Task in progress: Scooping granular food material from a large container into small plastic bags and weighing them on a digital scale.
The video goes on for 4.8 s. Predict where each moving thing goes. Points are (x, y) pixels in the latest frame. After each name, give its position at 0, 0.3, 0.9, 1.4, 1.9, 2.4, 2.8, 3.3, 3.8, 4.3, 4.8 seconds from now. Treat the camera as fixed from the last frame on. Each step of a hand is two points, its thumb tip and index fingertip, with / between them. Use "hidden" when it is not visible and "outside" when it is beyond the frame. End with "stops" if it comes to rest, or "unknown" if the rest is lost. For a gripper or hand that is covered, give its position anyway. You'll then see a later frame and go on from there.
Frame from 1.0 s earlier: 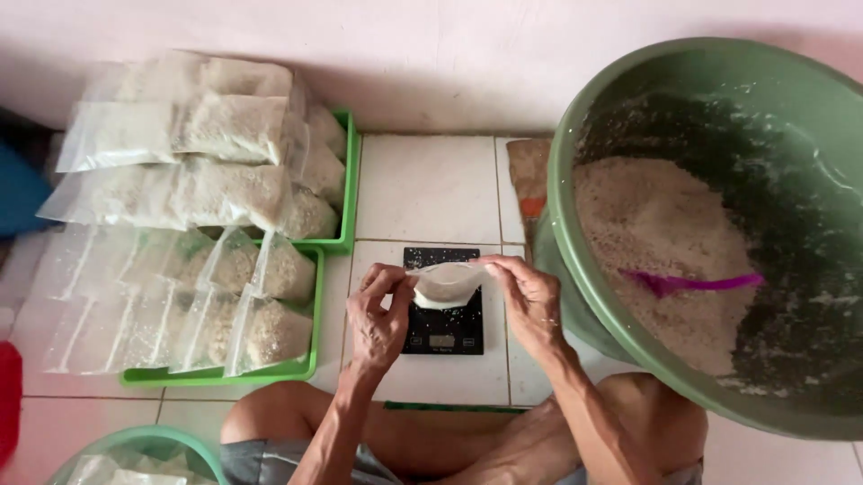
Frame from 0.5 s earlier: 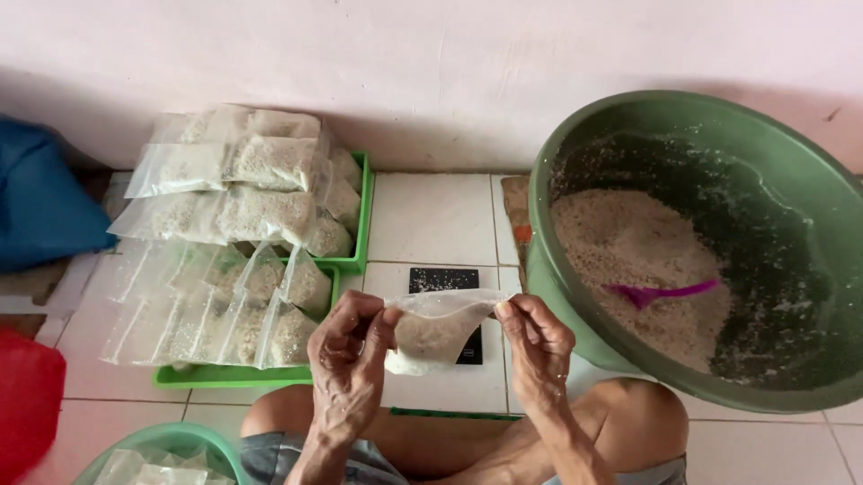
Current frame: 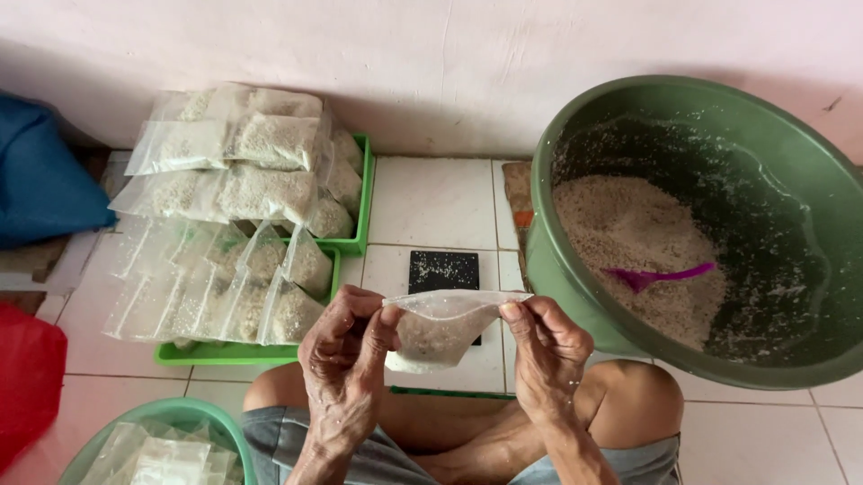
small clear zip bag of grain: (438, 330) (434, 328) (487, 316) (494, 328) (483, 337) (482, 341) (481, 340) (478, 339) (476, 340) (473, 344) (463, 343)
left hand: (397, 314)/(396, 324) (390, 310)/(390, 325) (483, 318)/(480, 285) (487, 303)/(485, 302) (464, 310)/(468, 307) (472, 315)/(469, 311) (465, 322)/(463, 318) (467, 324)/(464, 318) (462, 326)/(458, 326) (462, 322)/(453, 323) (454, 318)/(443, 330)
right hand: (506, 309)/(504, 313) (500, 313)/(501, 312) (504, 300)/(507, 288) (501, 303)/(502, 295) (496, 310)/(490, 302) (493, 313)/(494, 306) (489, 317)/(494, 310) (491, 317)/(494, 311) (487, 320)/(491, 316) (475, 325)/(477, 319) (473, 324)/(471, 321)

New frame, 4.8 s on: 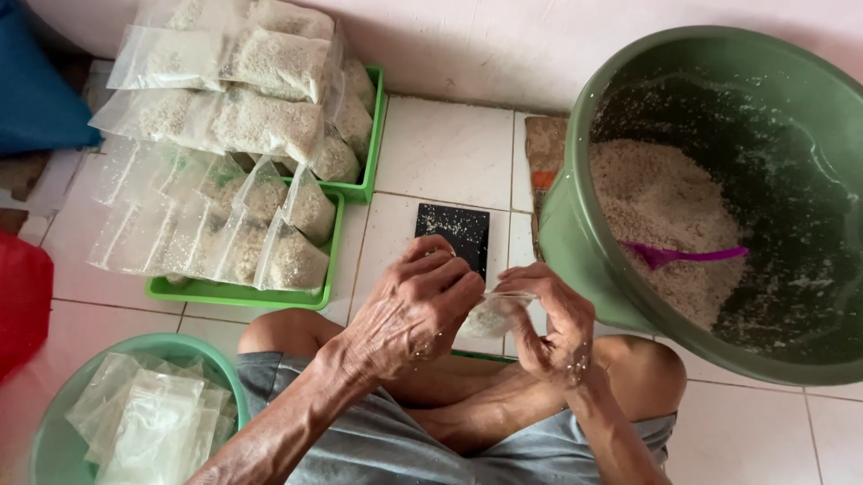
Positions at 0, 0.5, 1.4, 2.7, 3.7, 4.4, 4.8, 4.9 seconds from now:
small clear zip bag of grain: (488, 317) (483, 311) (473, 312) (417, 309) (428, 313) (155, 162) (143, 102) (148, 103)
left hand: (482, 288)/(466, 300) (477, 283)/(462, 296) (453, 281)/(440, 293) (430, 373)/(406, 292) (427, 351)/(399, 320) (191, 169)/(194, 172) (164, 96)/(158, 125) (168, 93)/(161, 121)
right hand: (501, 296)/(497, 293) (495, 293)/(489, 296) (495, 294)/(491, 296) (453, 265)/(452, 254) (455, 273)/(458, 275) (435, 284)/(427, 290) (453, 290)/(446, 295) (457, 291)/(450, 295)

